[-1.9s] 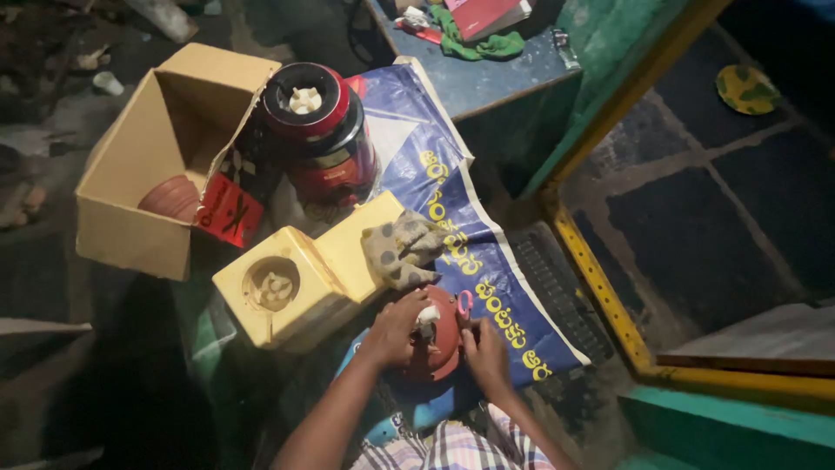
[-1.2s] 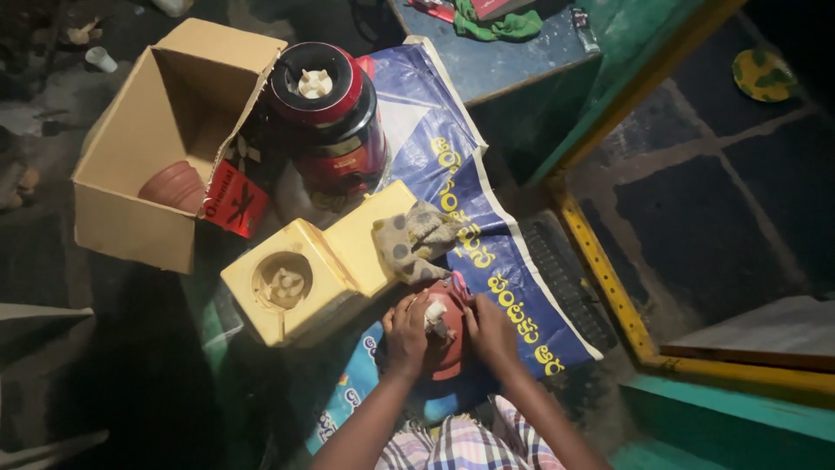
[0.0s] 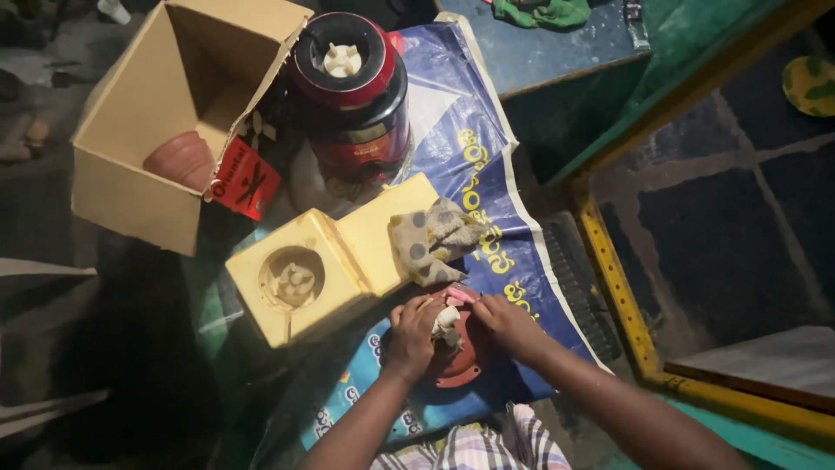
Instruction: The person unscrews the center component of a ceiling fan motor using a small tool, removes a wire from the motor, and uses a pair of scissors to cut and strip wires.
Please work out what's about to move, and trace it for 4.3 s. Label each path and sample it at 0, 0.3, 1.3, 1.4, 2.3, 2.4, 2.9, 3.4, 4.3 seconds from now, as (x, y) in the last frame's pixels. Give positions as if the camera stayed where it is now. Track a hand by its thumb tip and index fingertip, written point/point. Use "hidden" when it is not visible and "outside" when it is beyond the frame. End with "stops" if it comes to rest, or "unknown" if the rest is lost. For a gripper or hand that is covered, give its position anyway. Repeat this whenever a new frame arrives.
pink-handled scissors: (466, 300) (481, 309) (470, 306) (473, 309) (517, 317) (503, 315) (513, 317) (501, 330) (497, 354)
left hand: (448, 331)/(444, 301) (455, 353)/(449, 308) (431, 329)/(447, 303) (436, 331)/(447, 303) (443, 333)/(446, 306) (420, 331)/(442, 303) (423, 328)/(441, 304) (443, 332)/(442, 304) (433, 332)/(443, 307)
right hand: (486, 326)/(474, 308) (509, 320)/(495, 309) (489, 329)/(479, 315) (496, 331)/(483, 315) (511, 323)/(515, 315) (502, 328)/(507, 322) (513, 330)/(505, 309) (484, 352)/(499, 313) (495, 355)/(491, 332)

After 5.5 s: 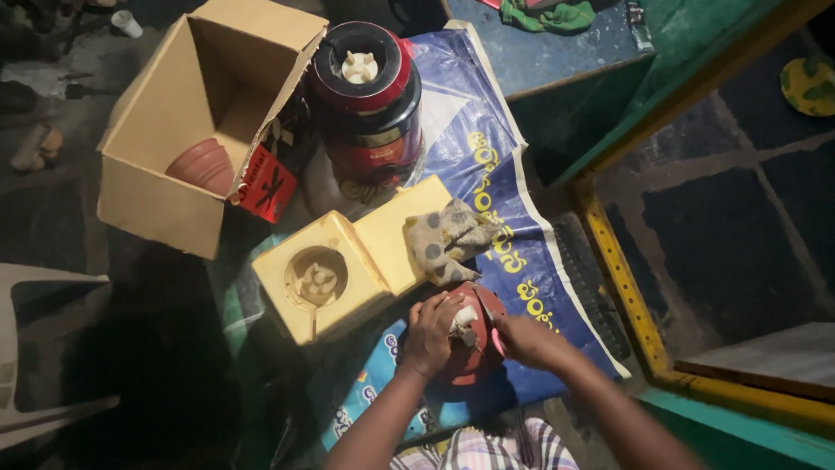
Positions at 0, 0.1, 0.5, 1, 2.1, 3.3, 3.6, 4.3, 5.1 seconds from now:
pink-handled scissors: (493, 329) (496, 326) (504, 286) (502, 297) (513, 328) (497, 317) (503, 317) (531, 332) (537, 339)
left hand: (449, 324)/(462, 301) (450, 324)/(463, 302) (444, 331)/(466, 303) (446, 324)/(464, 301) (447, 325)/(463, 298) (447, 324)/(465, 300) (445, 328)/(469, 301) (454, 337)/(478, 304) (467, 310)/(478, 295)
right hand: (499, 336)/(497, 330) (502, 333)/(500, 327) (495, 289)/(496, 305) (511, 309)/(505, 306) (494, 338)/(486, 316) (495, 325)/(492, 291) (518, 329)/(506, 292) (524, 346)/(532, 331) (559, 346)/(515, 334)

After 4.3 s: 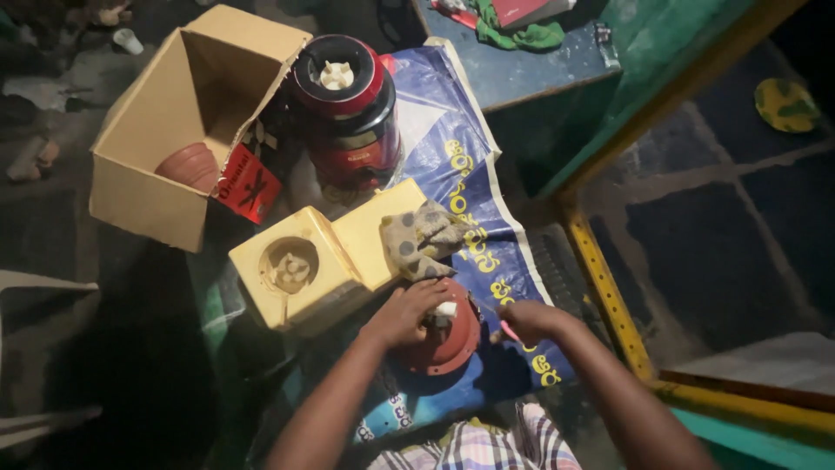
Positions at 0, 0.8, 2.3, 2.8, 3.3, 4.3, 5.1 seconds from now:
pink-handled scissors: (506, 328) (508, 331) (489, 353) (486, 356) (492, 374) (511, 333) (494, 323)
left hand: (428, 329)/(451, 297) (441, 304)/(452, 289) (438, 313)/(456, 305) (441, 319)/(459, 307) (443, 319)/(462, 307) (436, 320)/(448, 308) (447, 324)/(450, 297)
right hand: (500, 341)/(508, 327) (529, 337)/(488, 327) (510, 370)/(478, 348) (496, 381)/(484, 358) (472, 391)/(473, 349) (505, 333)/(526, 320) (482, 332)/(485, 326)

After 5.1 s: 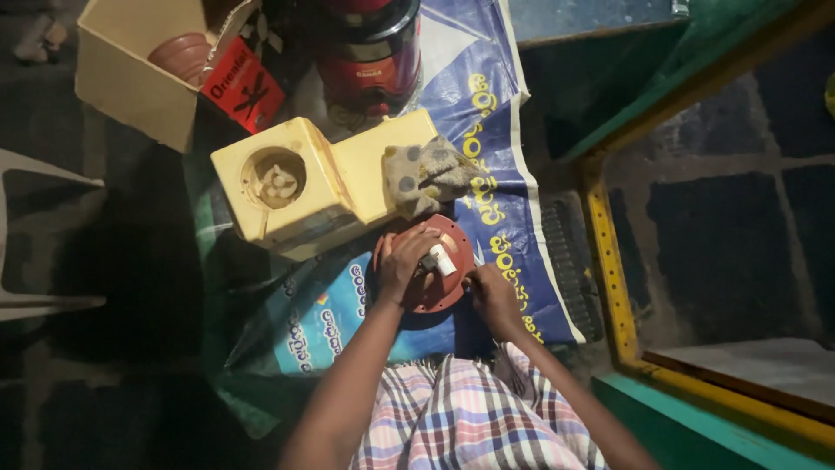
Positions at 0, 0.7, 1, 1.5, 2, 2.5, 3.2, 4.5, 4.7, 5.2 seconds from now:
pink-handled scissors: (480, 275) (485, 278) (498, 278) (510, 282) (610, 241) (569, 263) (537, 283) (497, 286) (498, 289) (472, 323)
right hand: (467, 282)/(470, 277) (482, 291)/(494, 271) (493, 283)/(506, 266) (537, 283)/(515, 265) (584, 286)/(612, 251) (548, 253)/(534, 260) (506, 290)/(506, 276) (481, 287)/(482, 272) (476, 284)/(473, 275) (472, 321)/(453, 305)

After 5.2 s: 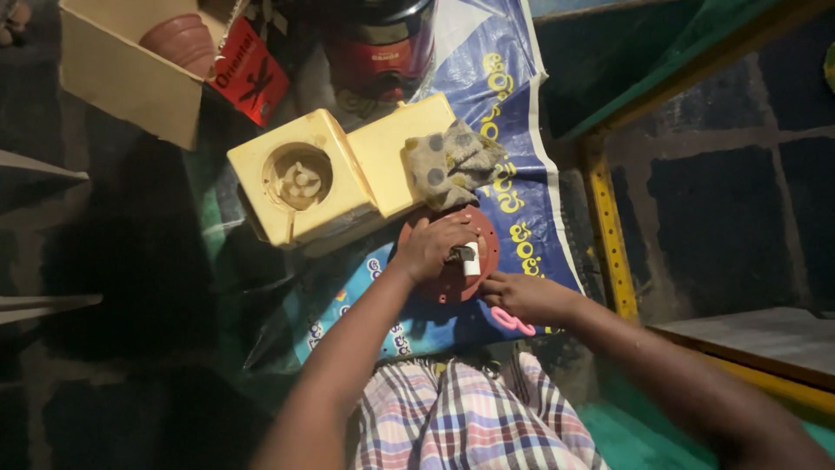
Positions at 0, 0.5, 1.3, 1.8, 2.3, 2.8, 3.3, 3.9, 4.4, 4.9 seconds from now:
pink-handled scissors: (504, 313) (526, 287) (528, 278) (528, 281) (523, 304) (512, 329) (507, 322) (500, 289) (482, 256) (493, 276)
round reddish-brown ceiling fan motor: (449, 255) (454, 248) (453, 240) (453, 240) (441, 250) (441, 255) (453, 258) (443, 265) (440, 268) (449, 274)
left hand: (455, 250)/(474, 239) (437, 274)/(444, 222) (727, 466)/(782, 454) outside (471, 259)/(484, 223) (471, 239)/(471, 249) (476, 277)/(484, 236) (464, 290)/(451, 233) (429, 252)/(450, 230) (424, 255)/(445, 228)
right hand: (504, 312)/(482, 296) (511, 298)/(497, 282) (523, 293)/(507, 279) (494, 276)/(488, 273) (489, 292)/(487, 289) (502, 317)/(506, 300) (513, 298)/(523, 291) (494, 274)/(499, 273) (476, 242)/(481, 244) (472, 245)/(474, 244)

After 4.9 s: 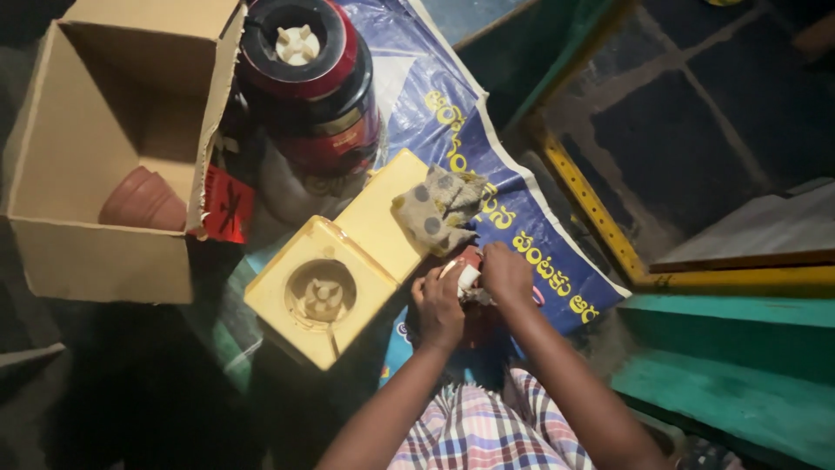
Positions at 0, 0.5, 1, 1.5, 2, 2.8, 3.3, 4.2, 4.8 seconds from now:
pink-handled scissors: (517, 282) (523, 267) (531, 252) (494, 250) hidden hidden (530, 260) (523, 225) (523, 239)
left hand: (451, 293)/(461, 262) (451, 291)/(460, 260) (454, 288)/(458, 262) (475, 282)/(455, 259) (458, 279)/(458, 258) (463, 280)/(458, 258) (462, 278)/(459, 255) (494, 283)/(465, 250) (498, 280)/(460, 254)
right hand: (486, 262)/(488, 259) (483, 276)/(483, 257) (494, 260)/(490, 249) (484, 249)/(488, 249) (483, 244)/(491, 246) (487, 246)/(494, 248) (485, 259)/(491, 245) (492, 261)/(488, 240) (482, 232)/(489, 231)

